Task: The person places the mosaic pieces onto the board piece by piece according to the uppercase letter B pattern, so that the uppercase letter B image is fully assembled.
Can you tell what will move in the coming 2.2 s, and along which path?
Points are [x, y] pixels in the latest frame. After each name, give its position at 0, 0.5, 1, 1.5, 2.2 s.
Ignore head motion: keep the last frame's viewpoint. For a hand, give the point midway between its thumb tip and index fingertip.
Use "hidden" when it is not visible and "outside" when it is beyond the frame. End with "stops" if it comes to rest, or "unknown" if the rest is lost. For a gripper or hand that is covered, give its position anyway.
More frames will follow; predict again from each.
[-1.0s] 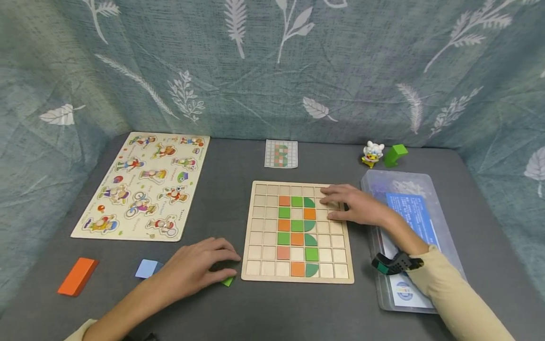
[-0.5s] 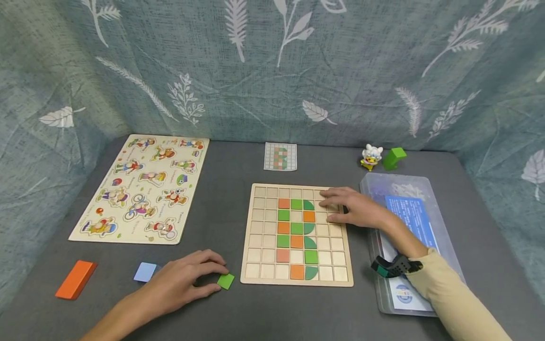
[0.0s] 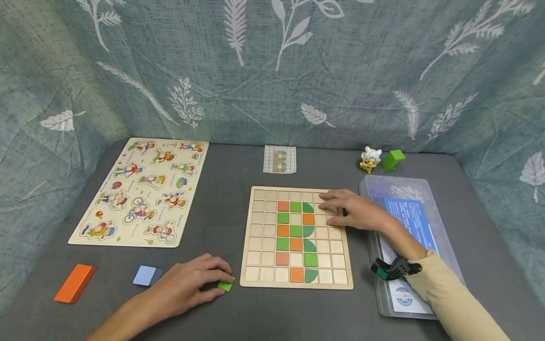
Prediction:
green square mosaic tile: [225, 285] [247, 275] [280, 275] [284, 274] [285, 274]
left hand: [220, 285] [241, 276] [271, 274] stops

